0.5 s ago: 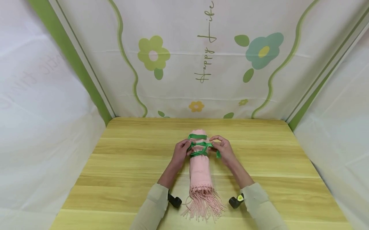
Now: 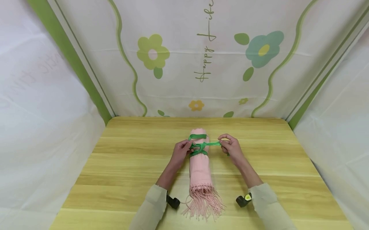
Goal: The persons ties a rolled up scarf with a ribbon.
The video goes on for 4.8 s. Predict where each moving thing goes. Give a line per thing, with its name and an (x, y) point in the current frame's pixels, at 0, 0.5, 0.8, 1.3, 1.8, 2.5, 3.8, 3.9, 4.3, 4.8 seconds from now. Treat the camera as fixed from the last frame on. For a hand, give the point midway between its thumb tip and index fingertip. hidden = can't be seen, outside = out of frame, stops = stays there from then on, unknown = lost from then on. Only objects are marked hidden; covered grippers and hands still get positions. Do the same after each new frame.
left hand: (194, 144) (189, 145) (187, 145) (182, 144) (179, 144) (172, 144) (156, 148) (155, 148) (151, 149) (147, 151)
right hand: (219, 141) (225, 142) (229, 143) (233, 143) (234, 149) (239, 149) (251, 149) (252, 149) (253, 152) (253, 154)

